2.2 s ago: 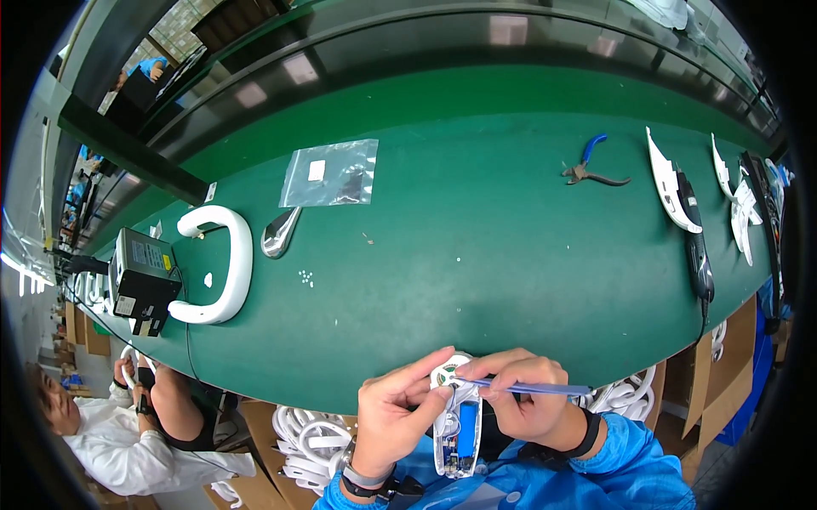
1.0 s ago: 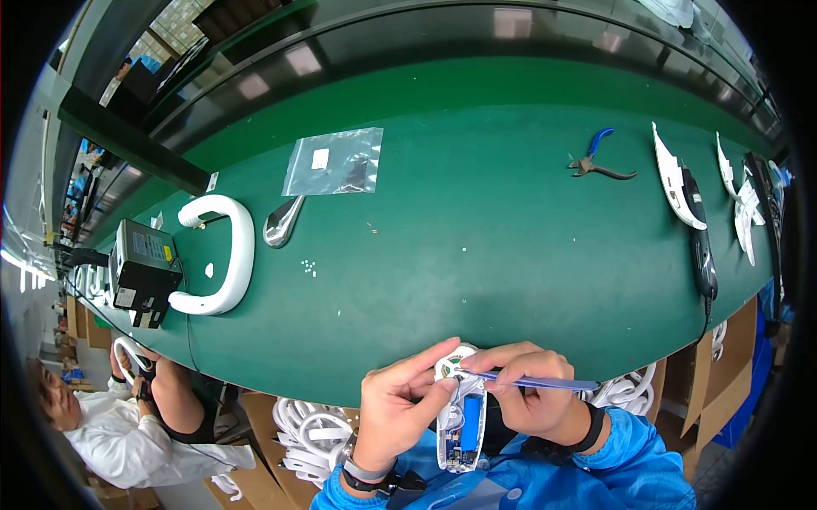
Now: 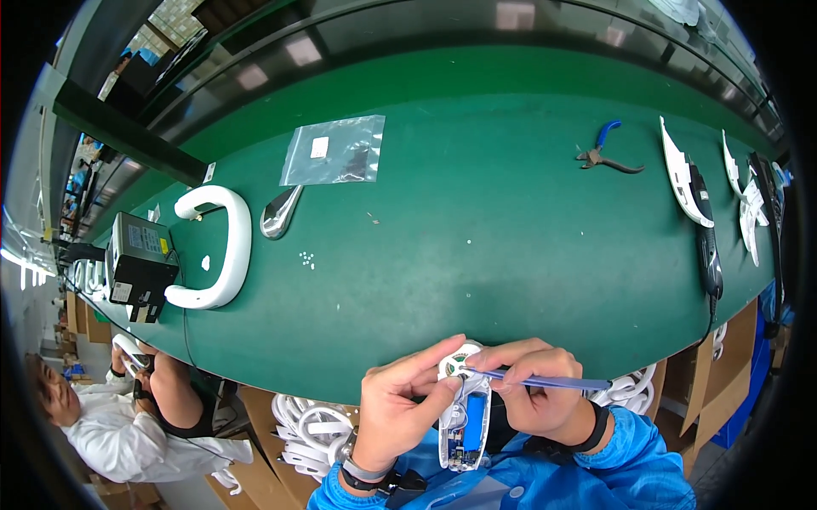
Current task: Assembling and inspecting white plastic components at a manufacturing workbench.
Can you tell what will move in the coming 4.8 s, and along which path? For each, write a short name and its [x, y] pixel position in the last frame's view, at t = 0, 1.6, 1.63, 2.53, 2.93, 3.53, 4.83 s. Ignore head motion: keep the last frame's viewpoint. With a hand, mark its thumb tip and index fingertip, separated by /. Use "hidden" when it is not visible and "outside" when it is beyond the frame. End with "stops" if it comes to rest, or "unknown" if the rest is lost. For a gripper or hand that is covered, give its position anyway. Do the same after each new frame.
blue tweezers: hidden [536, 383] [535, 383] [535, 382] [536, 382] [535, 381] [551, 365]

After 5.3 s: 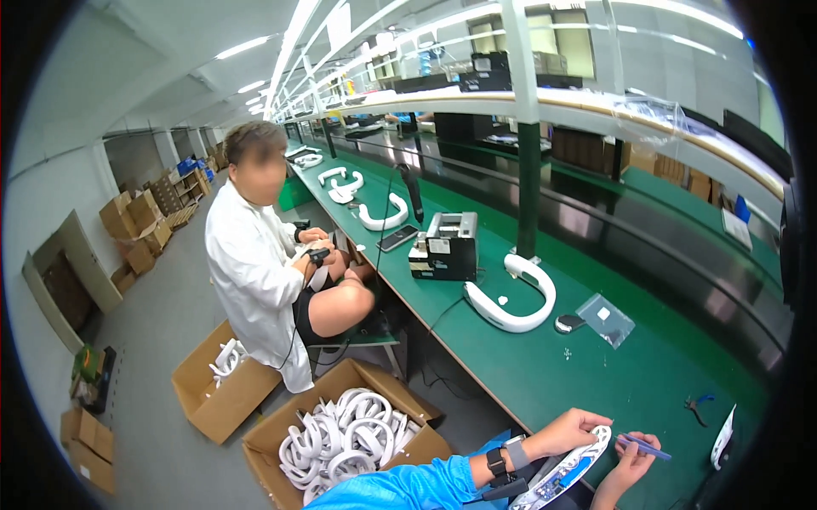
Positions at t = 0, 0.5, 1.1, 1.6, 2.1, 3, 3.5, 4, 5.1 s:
blue tweezers: [643, 446] [648, 445] [649, 448] [647, 450] [647, 450] [649, 451] [649, 450] hidden [555, 508]
right hand: [636, 443]/[648, 432] [639, 438]/[644, 430] [643, 441]/[652, 433] [642, 443]/[651, 435] [642, 444]/[650, 435] [643, 445]/[652, 436] [642, 452]/[643, 443] [583, 506]/[581, 499] [531, 509]/[532, 505]

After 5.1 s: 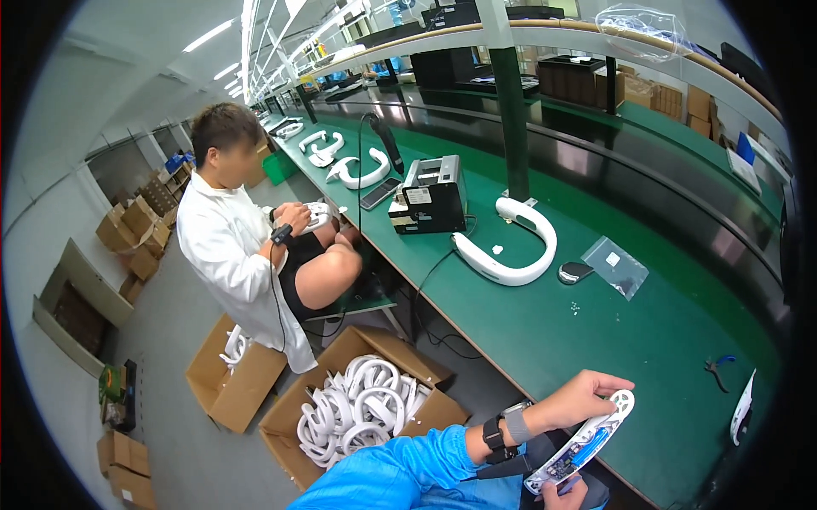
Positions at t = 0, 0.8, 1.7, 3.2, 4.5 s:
open white plastic housing with blue battery: [582, 444] [582, 449] [591, 442] [585, 447] [594, 407]
blue tweezers: [569, 483] [559, 494] [624, 433] [674, 489] [649, 350]
left hand: [614, 408]/[632, 385] [605, 423]/[622, 402] [600, 424]/[615, 403] [596, 418]/[613, 397] [585, 404]/[599, 384]
right hand: [543, 485]/[545, 480] [538, 492]/[549, 473] [629, 435]/[626, 411] [667, 487]/[673, 485] [647, 356]/[645, 359]

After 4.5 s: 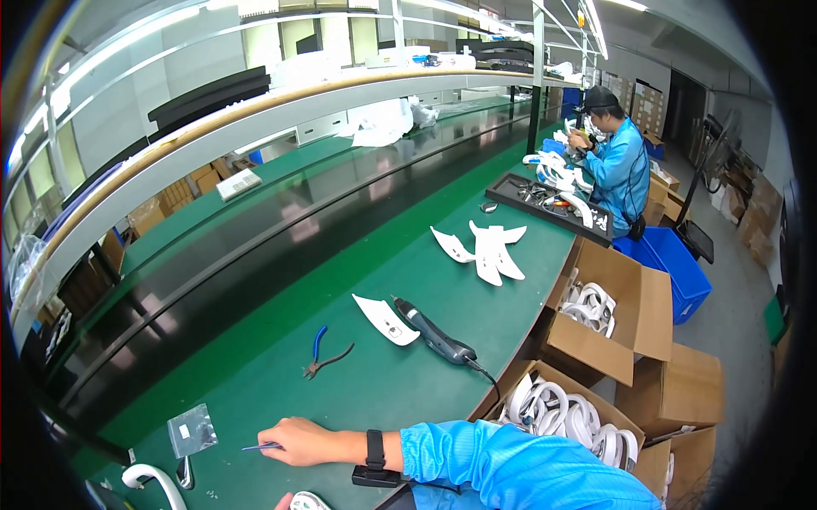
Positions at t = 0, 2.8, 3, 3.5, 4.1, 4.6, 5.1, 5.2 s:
open white plastic housing with blue battery: [310, 505] outside outside outside outside outside outside outside
blue tweezers: [263, 446] hidden hidden hidden [266, 302] [225, 321] [221, 332] [220, 333]

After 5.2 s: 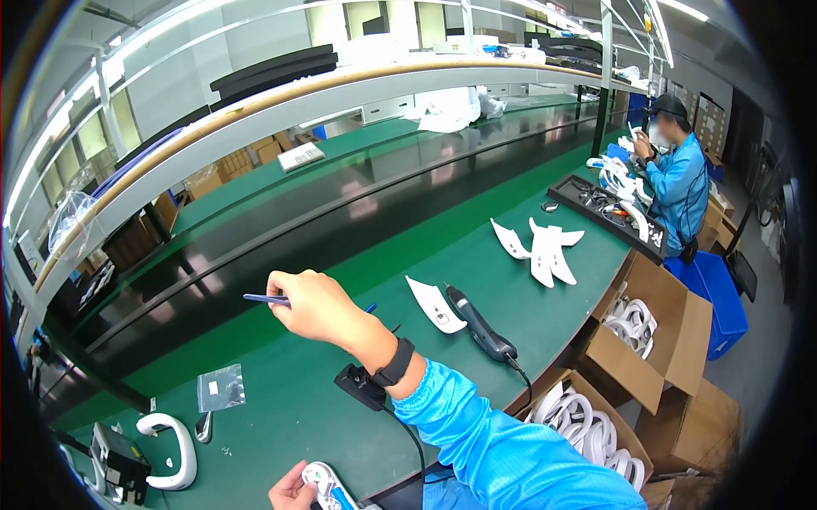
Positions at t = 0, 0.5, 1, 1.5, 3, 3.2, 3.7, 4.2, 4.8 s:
open white plastic housing with blue battery: [333, 496] [329, 493] [324, 486] [317, 481] [329, 487] stops
blue tweezers: [268, 298] [260, 320] [251, 328] [243, 332] [281, 429] [277, 435] [282, 437] stops
right hand: [278, 303]/[279, 299] [274, 323]/[277, 318] [266, 333]/[270, 325] [264, 335]/[265, 328] [279, 433]/[289, 429] [280, 436]/[294, 435] stops

